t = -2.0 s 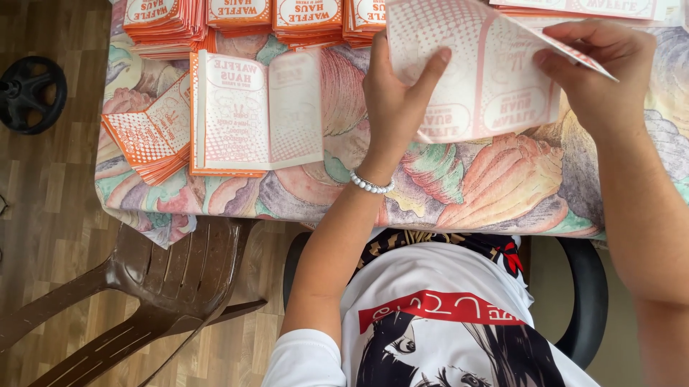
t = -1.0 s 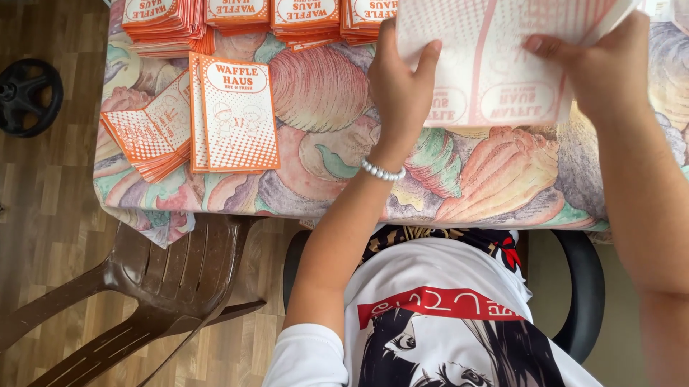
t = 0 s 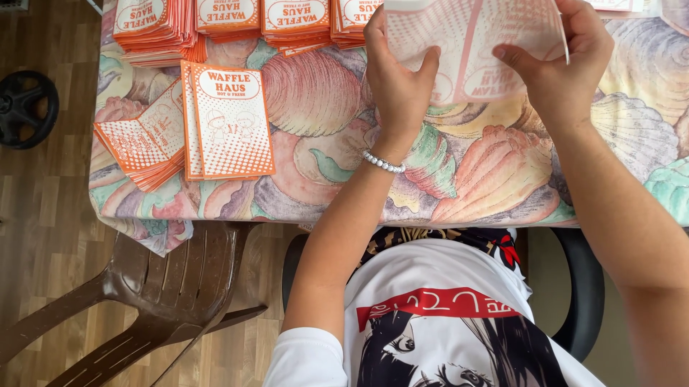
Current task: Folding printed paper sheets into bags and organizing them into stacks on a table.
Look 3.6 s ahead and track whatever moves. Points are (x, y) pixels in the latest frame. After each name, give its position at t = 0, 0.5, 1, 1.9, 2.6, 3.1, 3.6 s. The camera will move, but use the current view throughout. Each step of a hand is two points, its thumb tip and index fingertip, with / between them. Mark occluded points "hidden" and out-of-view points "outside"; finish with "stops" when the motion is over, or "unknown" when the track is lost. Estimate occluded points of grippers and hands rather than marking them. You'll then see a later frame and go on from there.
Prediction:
white paper sheet with orange Waffle Haus print: (472, 43) (475, 39) (485, 52) (476, 115) (480, 133) (459, 45) (454, 20)
left hand: (432, 48)/(384, 12) (417, 39)/(399, 22) (414, 44)/(403, 36) (439, 116)/(392, 99) (420, 123)/(405, 108) (419, 42)/(398, 16) (384, 2)/outside
right hand: (493, 44)/(536, 6) (502, 42)/(534, 52) (537, 45)/(556, 5) (509, 118)/(635, 60) (512, 128)/(579, 86) (502, 25)/(545, 2) outside

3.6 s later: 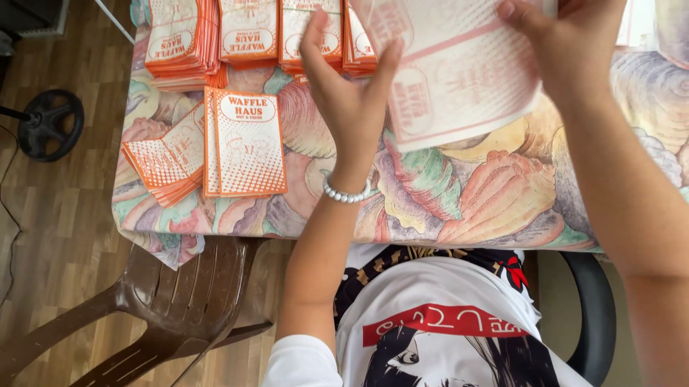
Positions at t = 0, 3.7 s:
white paper sheet with orange Waffle Haus print: (458, 56) (428, 68)
left hand: (393, 43)/(320, 15) (357, 36)/(367, 44)
right hand: (492, 6)/outside (548, 21)/(588, 0)

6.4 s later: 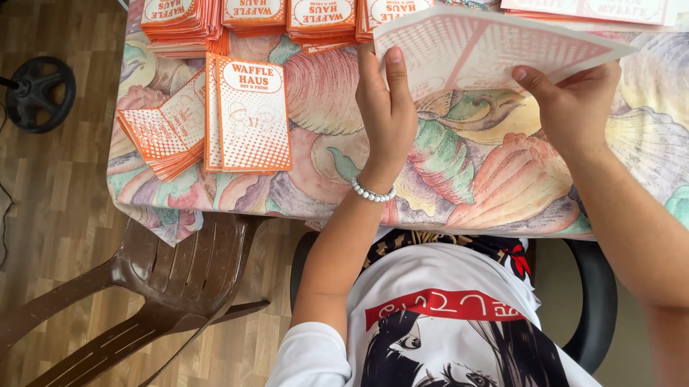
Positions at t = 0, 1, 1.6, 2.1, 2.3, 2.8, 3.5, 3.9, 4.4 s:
white paper sheet with orange Waffle Haus print: (484, 49) (490, 78) (471, 117) (474, 138) (475, 140) stops
left hand: (392, 53)/(386, 26) (401, 65)/(407, 77) (399, 88)/(402, 108) (401, 103)/(392, 81) (407, 93)/(416, 74) (400, 100)/(405, 92) (398, 97)/(401, 96) (393, 90)/(402, 94) (411, 93)/(406, 97)
right hand: (514, 65)/(536, 53) (530, 86)/(549, 56) (498, 36)/(495, 33) (492, 69)/(485, 72) (476, 78)/(469, 78) (469, 79)/(466, 79) (470, 78)/(466, 80) (469, 78)/(468, 79) (497, 88)/(473, 88)

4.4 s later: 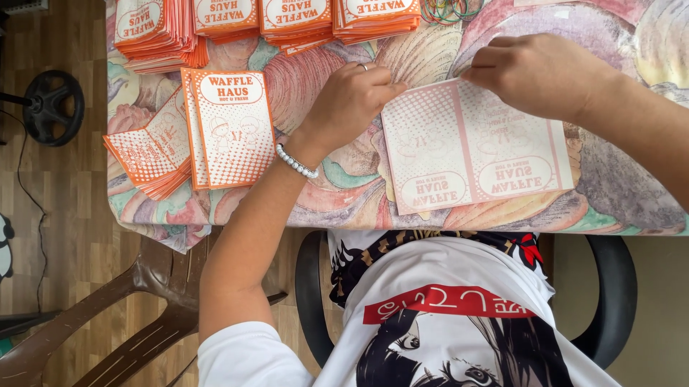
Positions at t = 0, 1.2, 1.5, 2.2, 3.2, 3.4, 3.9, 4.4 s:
left hand: (400, 92)/(396, 96) (395, 97)/(399, 97) (382, 102)/(386, 101) (422, 117)/(432, 83) (453, 100)/(459, 89) (454, 97)/(473, 89) (463, 98)/(492, 67) (465, 96)/(491, 69)
right hand: (497, 76)/(470, 78) (483, 83)/(433, 87) (481, 82)/(432, 87) (484, 88)/(488, 83) (544, 72)/(538, 71) (549, 66)/(546, 77) (567, 69)/(569, 71) (571, 81)/(545, 68)

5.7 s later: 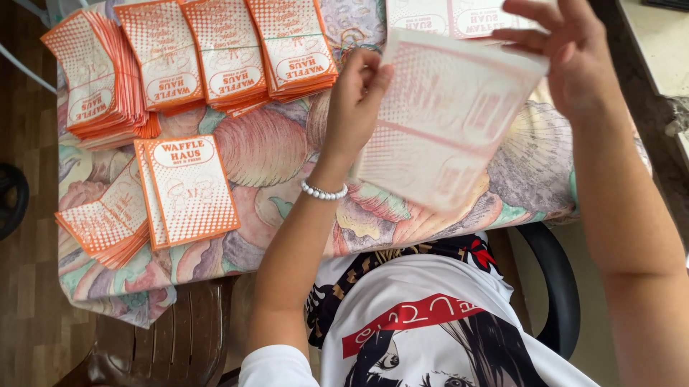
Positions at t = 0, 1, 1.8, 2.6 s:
white paper sheet with orange Waffle Haus print: (444, 118) (403, 186) (403, 180) (403, 187)
left hand: (391, 69)/(387, 74) (343, 154)/(342, 179) (340, 171)/(332, 144) (336, 171)/(331, 145)
right hand: (558, 50)/outside (346, 131)/(341, 114) (338, 137)/(339, 137) (368, 138)/(362, 135)

